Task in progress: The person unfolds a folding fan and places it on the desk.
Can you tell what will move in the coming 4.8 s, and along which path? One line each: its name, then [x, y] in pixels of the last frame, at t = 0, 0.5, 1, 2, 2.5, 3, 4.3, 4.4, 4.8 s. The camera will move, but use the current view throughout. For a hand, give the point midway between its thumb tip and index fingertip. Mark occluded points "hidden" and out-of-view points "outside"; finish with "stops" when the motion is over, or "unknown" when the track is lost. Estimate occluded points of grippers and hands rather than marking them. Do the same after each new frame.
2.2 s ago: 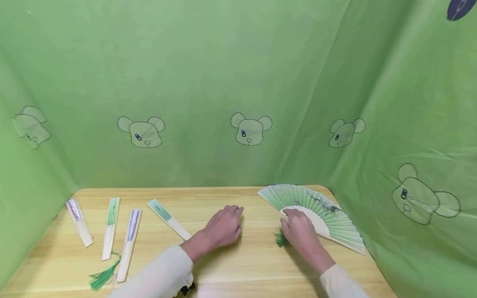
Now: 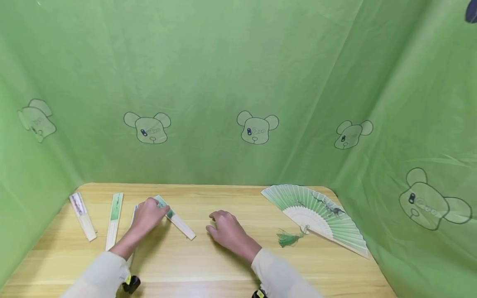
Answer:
pale green folding fan without tassel: [174, 218] [174, 218] [175, 217] [175, 218] [174, 218] [173, 218] [184, 222] [185, 221] [190, 218]
left hand: [179, 209] [178, 209] [180, 203] [183, 200] [183, 200] [183, 199] [193, 199] stops
right hand: [221, 220] [211, 222] [198, 228] [196, 232] [196, 234] [192, 232] [199, 223] [200, 223] [205, 220]

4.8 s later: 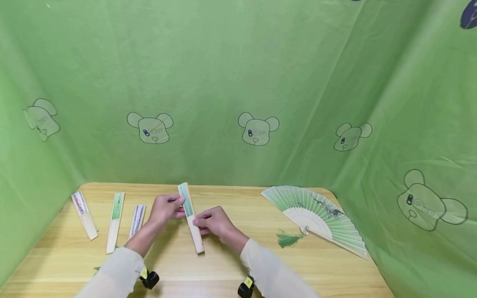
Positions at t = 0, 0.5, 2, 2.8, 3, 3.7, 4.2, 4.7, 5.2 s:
pale green folding fan without tassel: [192, 218] [195, 218] [200, 217] [202, 214] [202, 213] [204, 209] [204, 207] stops
right hand: [206, 220] [210, 217] [215, 216] [220, 214] [221, 213] [227, 210] [228, 210] [231, 210] [235, 211]

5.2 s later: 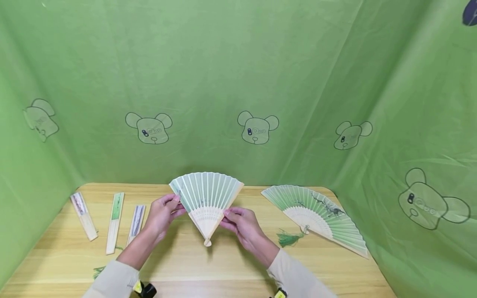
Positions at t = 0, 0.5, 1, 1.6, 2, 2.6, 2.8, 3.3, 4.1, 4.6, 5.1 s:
pale green folding fan without tassel: [206, 204] [207, 204] [208, 203] [210, 202] [211, 200] [213, 200] [213, 198] [214, 196] [217, 194] [218, 193] [220, 189]
right hand: [235, 210] [237, 212] [240, 213] [243, 212] [245, 211] [248, 211] [248, 211] [250, 210] [255, 209] [257, 210] [260, 209]

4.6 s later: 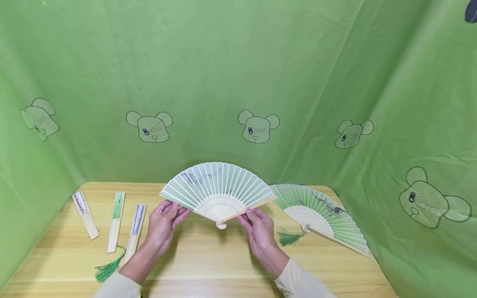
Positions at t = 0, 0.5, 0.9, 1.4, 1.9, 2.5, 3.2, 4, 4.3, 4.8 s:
pale green folding fan without tassel: [218, 192] [221, 189] [222, 188] [223, 189] [223, 190] [225, 196] [226, 198] [232, 197] [234, 199] [238, 199]
left hand: [191, 200] [191, 201] [191, 203] [192, 207] [192, 208] [193, 212] [196, 212] [201, 211] [204, 213] [206, 212]
right hand: [258, 209] [261, 208] [263, 208] [263, 209] [268, 210] [275, 214] [277, 220] [283, 221] [285, 221] [288, 221]

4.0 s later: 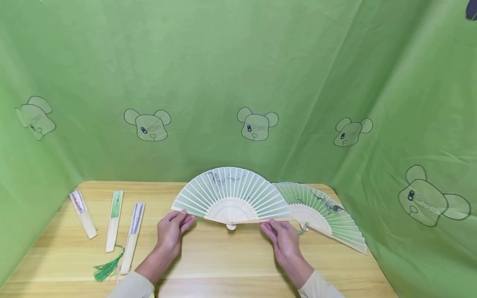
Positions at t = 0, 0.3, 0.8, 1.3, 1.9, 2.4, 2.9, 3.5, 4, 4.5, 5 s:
pale green folding fan without tassel: [231, 196] [233, 198] [237, 198] [240, 201] [239, 205] [236, 205] [232, 205] stops
right hand: [282, 219] [284, 219] [287, 219] [291, 220] [291, 221] [293, 220] [293, 221] [292, 222] [292, 221] stops

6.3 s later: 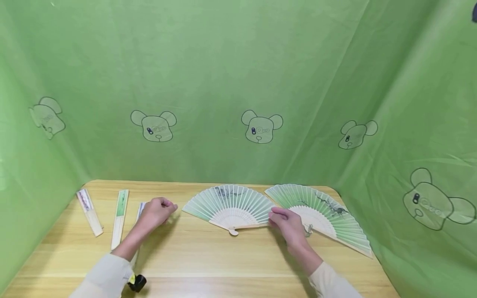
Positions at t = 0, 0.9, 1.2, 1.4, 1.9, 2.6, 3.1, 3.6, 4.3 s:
left hand: [188, 206] [174, 204] [170, 204] [168, 203] [159, 207] [156, 211] [158, 212] stops
right hand: [282, 211] [234, 214] [216, 220] [207, 223] [190, 228] [175, 233] [170, 241] [164, 243] [161, 243]

